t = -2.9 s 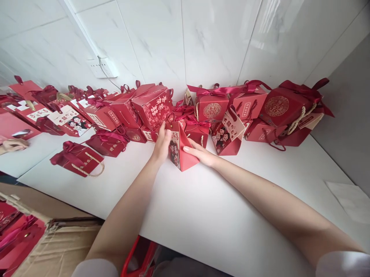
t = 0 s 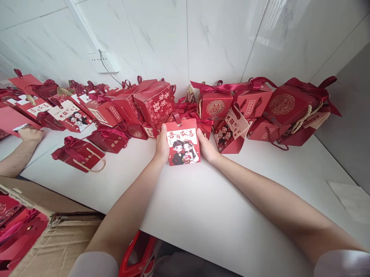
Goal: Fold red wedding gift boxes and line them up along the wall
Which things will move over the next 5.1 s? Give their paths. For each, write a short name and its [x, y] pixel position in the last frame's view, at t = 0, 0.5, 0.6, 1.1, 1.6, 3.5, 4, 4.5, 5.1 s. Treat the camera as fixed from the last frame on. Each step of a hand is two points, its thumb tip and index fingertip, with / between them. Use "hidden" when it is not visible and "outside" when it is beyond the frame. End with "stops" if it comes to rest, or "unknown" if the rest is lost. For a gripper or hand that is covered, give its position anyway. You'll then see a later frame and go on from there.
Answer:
red bride-and-groom gift box with red top flap: [183, 144] [183, 152] [184, 152] [184, 152] [184, 152] [178, 145] [172, 150] [175, 150] [187, 159]
left hand: [162, 124]/[174, 128] [182, 132]/[180, 135] [182, 132]/[181, 137] [182, 136]/[181, 139] [183, 136]/[181, 140] unknown
right hand: [197, 128]/[184, 133] [193, 140]/[189, 126] [193, 140]/[185, 131] [195, 142]/[185, 135] [193, 143]/[187, 135] [181, 147]/[187, 120] [182, 169]/[178, 158] [184, 163]/[179, 150] [189, 139]/[189, 138]

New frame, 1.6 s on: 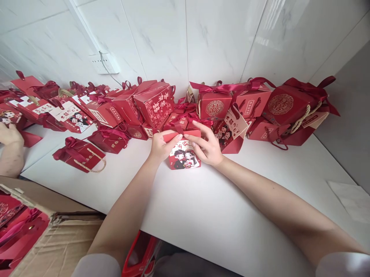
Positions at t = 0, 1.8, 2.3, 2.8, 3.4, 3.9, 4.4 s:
red bride-and-groom gift box with red top flap: [184, 152] [178, 145] [172, 150] [175, 150] [186, 159] stops
right hand: [193, 144]/[186, 135] [181, 147]/[187, 120] [182, 169]/[178, 158] [184, 163]/[178, 150] [188, 140]/[188, 138] [210, 147]/[203, 142] [207, 146]/[206, 142]

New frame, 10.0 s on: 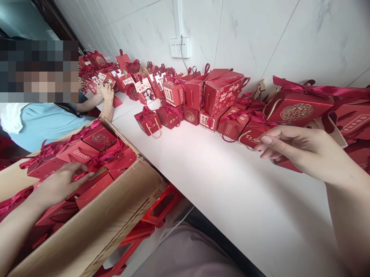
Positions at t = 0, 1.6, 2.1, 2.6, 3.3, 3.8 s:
red gift box with floral print and gold characters: [223, 94] [223, 94] [223, 94] [220, 88] [221, 91] [232, 100]
left hand: [97, 174]/[91, 176] [125, 134]/[122, 132] [226, 88]/[223, 85] [219, 107]/[204, 92] [219, 104]/[210, 84] [222, 108]/[220, 100]
right hand: [264, 141]/[261, 146] [309, 124]/[299, 129] unknown

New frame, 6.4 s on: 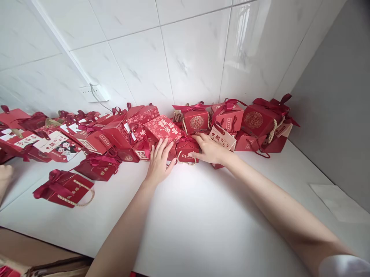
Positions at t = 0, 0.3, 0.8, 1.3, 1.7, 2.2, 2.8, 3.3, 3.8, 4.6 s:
red bride-and-groom gift box with cream top flap: [223, 144] [219, 147] [223, 156] [186, 176] [183, 175] [174, 176] [176, 176] [175, 176] [176, 176] [178, 177]
left hand: [175, 158]/[173, 142] [179, 161]/[186, 148] [185, 164]/[189, 149] [174, 167]/[174, 154] [165, 157]/[166, 169] [162, 153]/[158, 168] [170, 159]/[168, 168] [172, 160]/[170, 163] [173, 161]/[170, 164] [173, 162]/[168, 166]
right hand: [192, 154]/[192, 136] [221, 121]/[221, 117] [231, 146]/[243, 146] unknown

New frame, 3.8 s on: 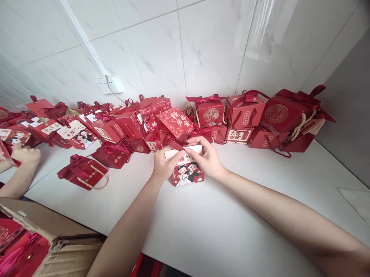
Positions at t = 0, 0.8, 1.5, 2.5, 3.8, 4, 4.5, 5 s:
left hand: [184, 153]/[181, 155] [184, 153]/[179, 157] [181, 155]/[181, 154] [192, 157]/[185, 159] [189, 154]/[186, 155] stops
right hand: [187, 151]/[189, 142] [187, 151]/[183, 142] [187, 152]/[183, 143] [188, 147]/[190, 135] [192, 141]/[192, 138] [191, 142]/[192, 142] [189, 146]/[193, 149] [193, 155]/[186, 154]

